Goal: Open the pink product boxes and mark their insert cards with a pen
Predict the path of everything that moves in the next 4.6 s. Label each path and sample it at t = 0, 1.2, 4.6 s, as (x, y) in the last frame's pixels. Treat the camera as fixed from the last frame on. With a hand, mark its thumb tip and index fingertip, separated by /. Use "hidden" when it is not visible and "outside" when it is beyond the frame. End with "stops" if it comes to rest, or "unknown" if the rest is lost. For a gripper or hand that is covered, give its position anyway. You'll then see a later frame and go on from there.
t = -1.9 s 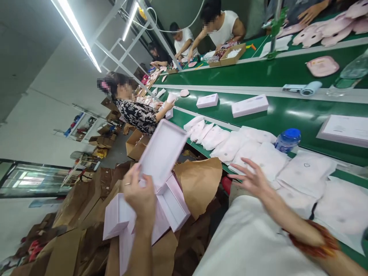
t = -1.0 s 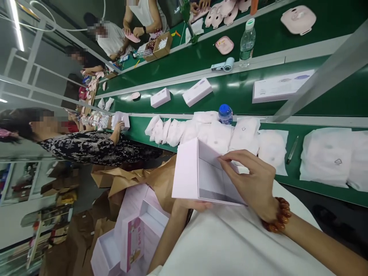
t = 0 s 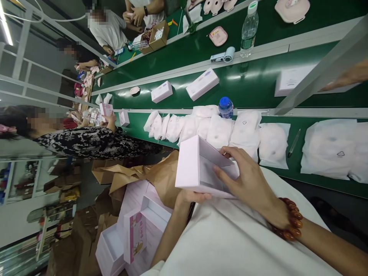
pink product box: (202, 167) (208, 166) (230, 207)
clear ballpoint pen: (294, 142) (294, 142) (243, 184)
left hand: (208, 199)/(207, 189) (213, 192)/(189, 160) (196, 208)/(199, 175)
right hand: (217, 164)/(218, 157) (211, 186)/(216, 158) (203, 176)/(211, 183)

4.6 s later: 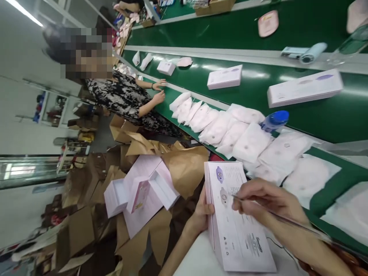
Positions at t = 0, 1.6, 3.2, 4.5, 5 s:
pink product box: (236, 215) (200, 250) (244, 113) stops
pink product box: (164, 189) (164, 189) (152, 190) (217, 171) (209, 173)
clear ballpoint pen: (287, 221) (320, 269) hidden hidden hidden
left hand: (216, 210)/(219, 178) (191, 252)/(201, 194) (145, 189)/(141, 184) unknown
right hand: (247, 195)/(245, 200) (248, 236)/(248, 213) (306, 157)/(316, 160) (222, 158)/(224, 160) (209, 161)/(215, 159)

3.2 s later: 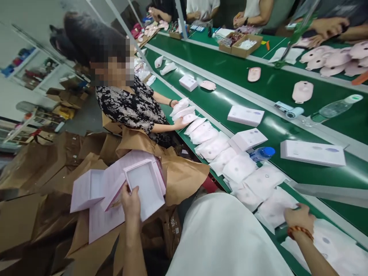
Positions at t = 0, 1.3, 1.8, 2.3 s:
pink product box: (144, 188) (216, 183) (208, 183) (197, 186)
right hand: (281, 189)/(287, 194) (227, 172)/(225, 175) (215, 173)/(217, 172) (205, 187)/(208, 170)

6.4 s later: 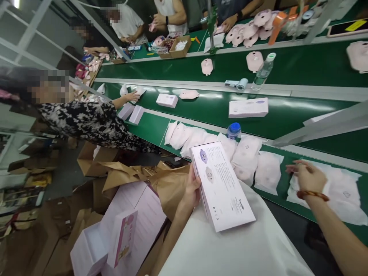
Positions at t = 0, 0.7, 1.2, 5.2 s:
pink product box: (221, 186) (225, 201) (219, 199) (151, 152)
pink product box: (122, 237) (122, 237) (122, 237) (176, 207)
clear ballpoint pen: hidden (254, 201) (261, 193) hidden
left hand: (200, 176)/(201, 157) (208, 191)/(206, 160) (207, 191)/(205, 158) unknown
right hand: (279, 160)/(285, 166) (220, 185)/(217, 183) (212, 176)/(239, 197) (177, 209)/(191, 218)

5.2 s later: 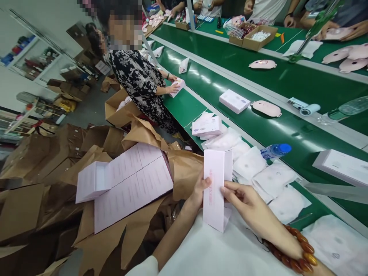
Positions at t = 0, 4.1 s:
pink product box: (217, 188) (218, 172)
right hand: (214, 190)/(218, 204) (232, 197)/(242, 168)

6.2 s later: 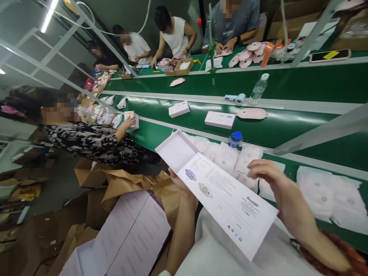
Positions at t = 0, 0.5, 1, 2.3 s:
pink product box: (221, 195) (224, 198) (233, 200) (238, 204)
clear ballpoint pen: hidden hidden (286, 169) (286, 198)
left hand: (173, 167)/(193, 151) (202, 169)/(217, 169) (210, 184)/(208, 166) (223, 197)/(212, 164)
right hand: (260, 179)/(245, 185) (283, 158)/(281, 166) (282, 164)/(291, 167) (231, 183)/(256, 205)

